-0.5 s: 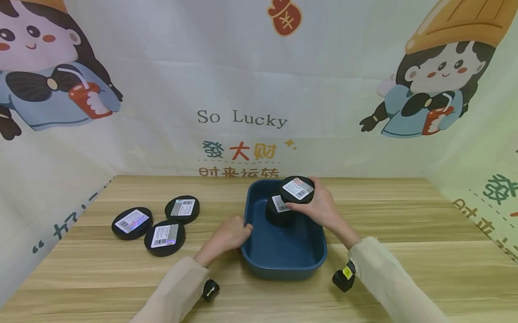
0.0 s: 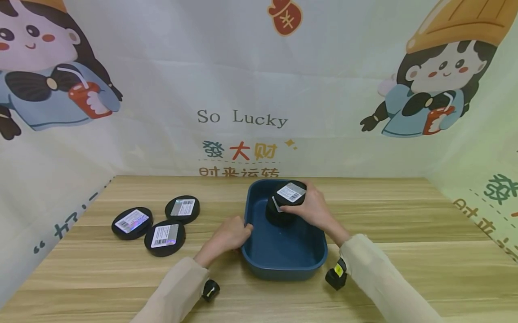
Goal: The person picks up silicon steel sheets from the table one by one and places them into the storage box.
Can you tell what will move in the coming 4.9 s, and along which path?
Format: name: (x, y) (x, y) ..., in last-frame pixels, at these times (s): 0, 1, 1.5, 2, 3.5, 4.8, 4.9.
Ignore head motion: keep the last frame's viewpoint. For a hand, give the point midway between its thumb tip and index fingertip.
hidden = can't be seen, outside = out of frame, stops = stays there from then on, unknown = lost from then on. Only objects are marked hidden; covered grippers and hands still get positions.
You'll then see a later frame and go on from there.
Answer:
left hand: (243, 226) (243, 226) (243, 226) (243, 226) (243, 226) (210, 218) (203, 218)
right hand: (283, 191) (279, 193) (278, 194) (281, 193) (306, 220) (305, 225) (305, 225)

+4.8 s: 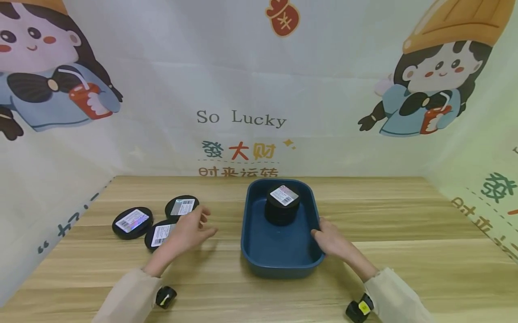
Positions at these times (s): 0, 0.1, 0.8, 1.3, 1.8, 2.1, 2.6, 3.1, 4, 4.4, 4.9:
black round disc with barcode label: (132, 222) (132, 222) (132, 222) (132, 222) (132, 222) (133, 221) (134, 220) (134, 221) (136, 207) (146, 200) (170, 199)
left hand: (210, 218) (202, 218) (156, 223) (128, 221) (130, 222) (132, 222) (137, 222) (136, 222) (137, 205) (148, 198) (170, 196)

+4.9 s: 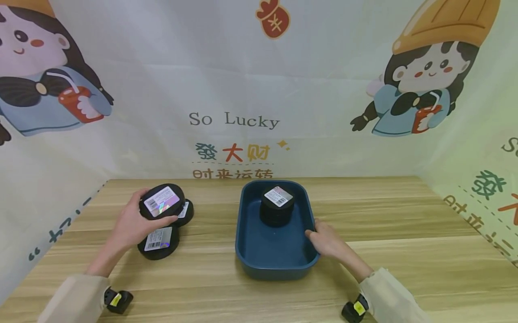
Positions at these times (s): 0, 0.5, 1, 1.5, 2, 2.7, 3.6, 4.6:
black round disc with barcode label: (162, 202) (192, 206) (222, 215) (246, 221) (268, 233) (281, 237) (279, 245) (277, 251)
left hand: (163, 199) (193, 203) (220, 213) (242, 218) (262, 227) (274, 232) (271, 242) (266, 243)

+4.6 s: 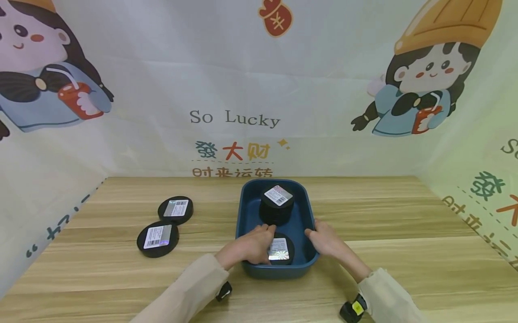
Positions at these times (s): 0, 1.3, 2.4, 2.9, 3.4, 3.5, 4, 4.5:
left hand: (266, 242) (235, 207) (185, 218) (169, 224) (158, 228) (156, 230) (156, 238) (157, 237)

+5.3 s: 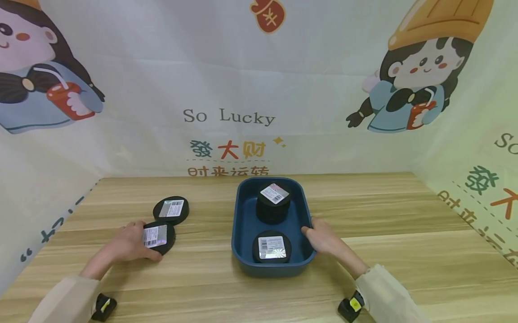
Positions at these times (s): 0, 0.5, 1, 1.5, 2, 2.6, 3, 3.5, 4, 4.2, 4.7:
black round disc with barcode label: (155, 237) (153, 229) (159, 220) (168, 218) (181, 218) (201, 217) (218, 219) (237, 222) (253, 226) (258, 227) (265, 230)
left hand: (155, 237) (155, 229) (161, 217) (167, 215) (181, 215) (200, 215) (216, 216) (233, 219) (247, 221) (252, 222) (258, 226)

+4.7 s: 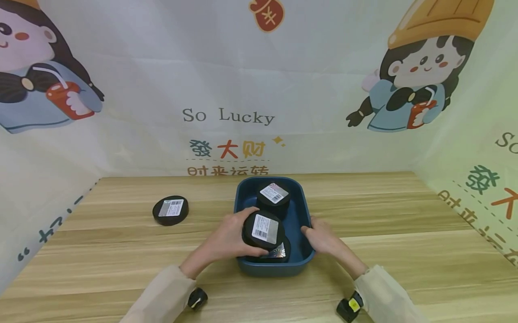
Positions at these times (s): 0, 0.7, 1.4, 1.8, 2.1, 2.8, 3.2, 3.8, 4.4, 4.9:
black round disc with barcode label: (264, 230) (270, 237) (272, 239) stops
left hand: (258, 225) (262, 230) (264, 233) (265, 234) (265, 235) (263, 237) (262, 236) (262, 233) (253, 214) (231, 208)

